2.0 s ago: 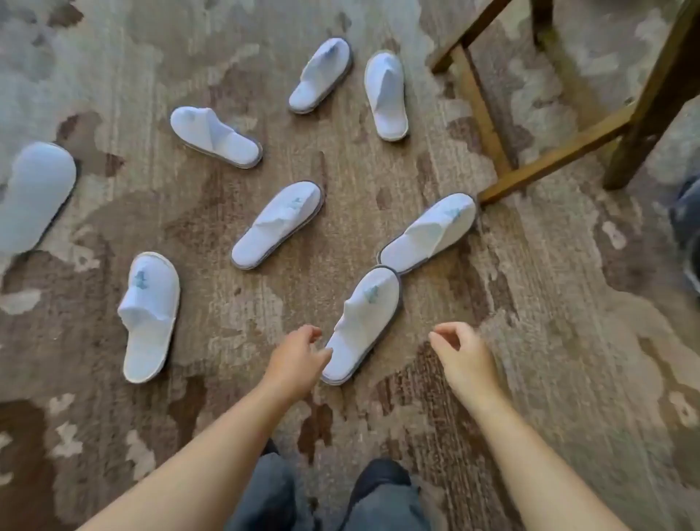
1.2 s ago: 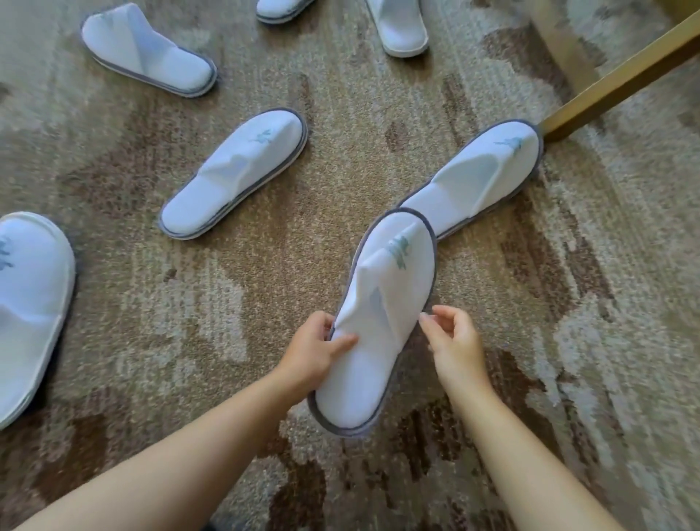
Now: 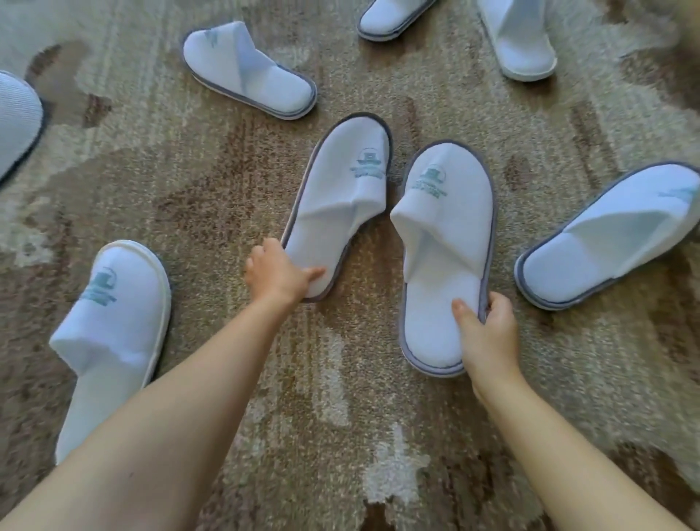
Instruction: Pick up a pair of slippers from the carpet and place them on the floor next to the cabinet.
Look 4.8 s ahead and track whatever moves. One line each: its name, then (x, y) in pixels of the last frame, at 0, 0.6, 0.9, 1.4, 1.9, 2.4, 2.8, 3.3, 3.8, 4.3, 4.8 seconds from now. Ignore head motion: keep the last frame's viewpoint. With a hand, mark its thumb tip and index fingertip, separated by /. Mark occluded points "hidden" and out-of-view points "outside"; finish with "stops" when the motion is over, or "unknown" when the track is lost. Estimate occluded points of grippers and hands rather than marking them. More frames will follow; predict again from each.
white slipper with gray trim: (339, 205) hidden hidden hidden hidden hidden hidden outside outside outside outside

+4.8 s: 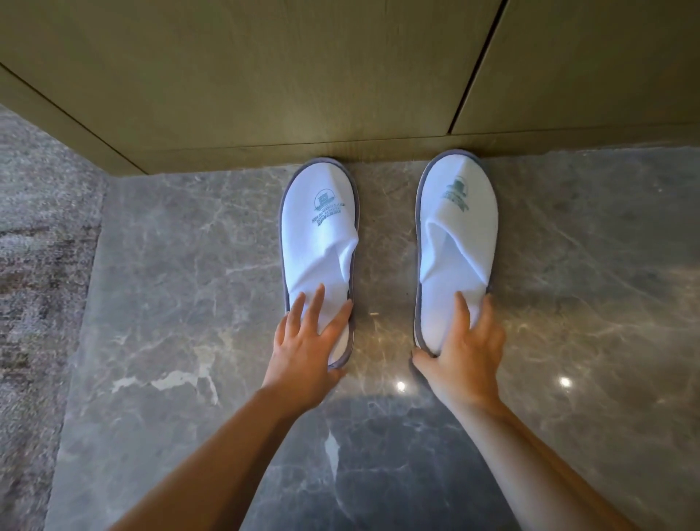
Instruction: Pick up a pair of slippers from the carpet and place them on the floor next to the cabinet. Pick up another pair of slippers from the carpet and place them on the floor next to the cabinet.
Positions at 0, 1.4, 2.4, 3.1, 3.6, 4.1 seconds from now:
white slipper with gray trim: (455, 254) (401, 260) hidden hidden hidden hidden
white slipper with gray trim: (318, 259) (323, 260) (305, 281) (305, 281) (305, 281) hidden
left hand: (349, 361)/(345, 296) (357, 362)/(350, 300) (329, 337)/(315, 284) unknown
right hand: (414, 346)/(455, 291) (406, 352)/(448, 302) (429, 331)/(439, 305) unknown

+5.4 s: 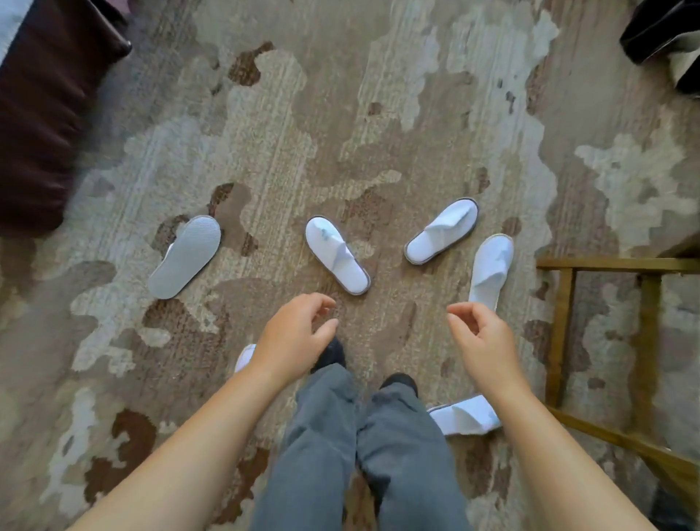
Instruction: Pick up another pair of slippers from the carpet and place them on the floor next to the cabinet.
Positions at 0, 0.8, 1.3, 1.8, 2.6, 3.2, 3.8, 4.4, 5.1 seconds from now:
white slipper with gray trim: (337, 255) (337, 252) (353, 239) (376, 233) (523, 75) outside hidden hidden hidden
white slipper with gray trim: (441, 230) (441, 230) (441, 230) (439, 230) outside hidden hidden hidden hidden
left hand: (334, 313)/(333, 298) (353, 270)/(329, 271) (358, 257)/(347, 253) (372, 246)/(365, 240) (517, 101)/(489, 84) outside unknown
right hand: (445, 312)/(440, 306) (383, 280)/(385, 268) (413, 262)/(429, 258) (418, 246)/(426, 247) outside outside unknown

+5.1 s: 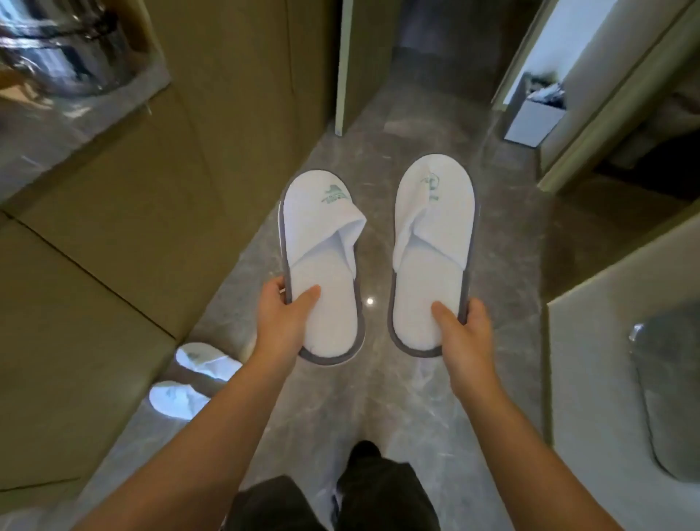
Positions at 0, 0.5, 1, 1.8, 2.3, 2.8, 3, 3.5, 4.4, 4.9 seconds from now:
white slipper with gray trim: (322, 266) (279, 206) (261, 220) (265, 289) (262, 291) (238, 321) stops
white slipper with gray trim: (432, 255) (334, 165) (288, 189) (283, 261) (283, 271) stops
left hand: (316, 283)/(298, 280) (278, 211)/(265, 221) (265, 224)/(258, 234) (266, 295)/(261, 298) (265, 297)/(259, 300) (256, 341)/(240, 344) (252, 348)/(235, 350) (246, 362)/(221, 368) (246, 359)/(221, 366) (269, 326)/(245, 327)
right hand: (435, 298)/(445, 301) (348, 191)/(350, 187) (303, 203)/(306, 201) (291, 272)/(295, 268) (271, 295)/(271, 296) (252, 325)/(252, 320) (253, 328)/(251, 318) (255, 346)/(244, 323) (252, 346)/(242, 325) (279, 300)/(277, 283)

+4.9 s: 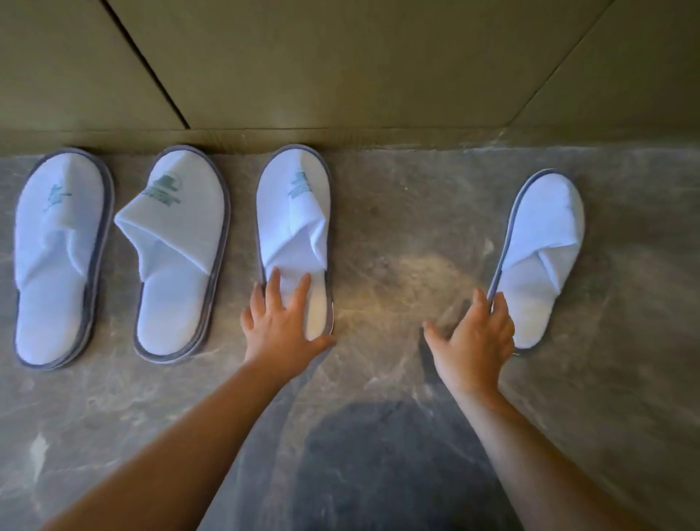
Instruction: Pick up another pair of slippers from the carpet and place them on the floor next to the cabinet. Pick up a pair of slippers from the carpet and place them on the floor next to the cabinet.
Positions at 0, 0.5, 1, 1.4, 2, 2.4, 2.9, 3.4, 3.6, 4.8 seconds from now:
white slipper with gray trim: (538, 258) (541, 257) (537, 255) (415, 241) (409, 237) (413, 239) (410, 230) (410, 230) (410, 230) hidden
left hand: (337, 330)/(305, 268) (338, 329)/(308, 269) (344, 325)/(322, 266) (342, 335)/(322, 272) (335, 340)/(317, 278) (339, 337)/(317, 277) (343, 338)/(319, 277) (282, 310)/(266, 268) unknown
right hand: (426, 319)/(475, 285) (462, 316)/(522, 289) (484, 320)/(518, 297) (396, 321)/(425, 277) (380, 317)/(414, 273) (383, 318)/(417, 275) (382, 318)/(415, 274) (411, 275)/(410, 240) unknown

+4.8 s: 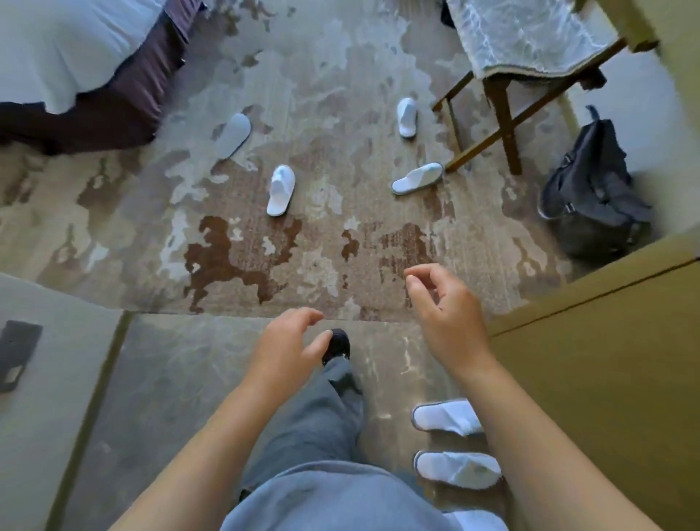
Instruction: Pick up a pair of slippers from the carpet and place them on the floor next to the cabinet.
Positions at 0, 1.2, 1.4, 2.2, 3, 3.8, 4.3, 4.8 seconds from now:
white slipper with cream trim: (281, 189) (281, 189) (281, 189) (283, 188) (287, 186) (250, 164) (217, 151) (208, 161)
left hand: (329, 325)/(322, 307) (289, 63)/(286, 70) (275, 68)/(272, 74) (285, 186)/(268, 186) (281, 186)/(277, 190) (242, 166)/(239, 167) (209, 153)/(206, 156) (200, 163)/(198, 165)
right hand: (405, 275)/(397, 276) (331, 18)/(328, 22) (318, 38)/(316, 43) (305, 173)/(305, 170) (304, 172)/(305, 169) (277, 148)/(277, 145) (232, 132)/(231, 127) (221, 145)/(218, 143)

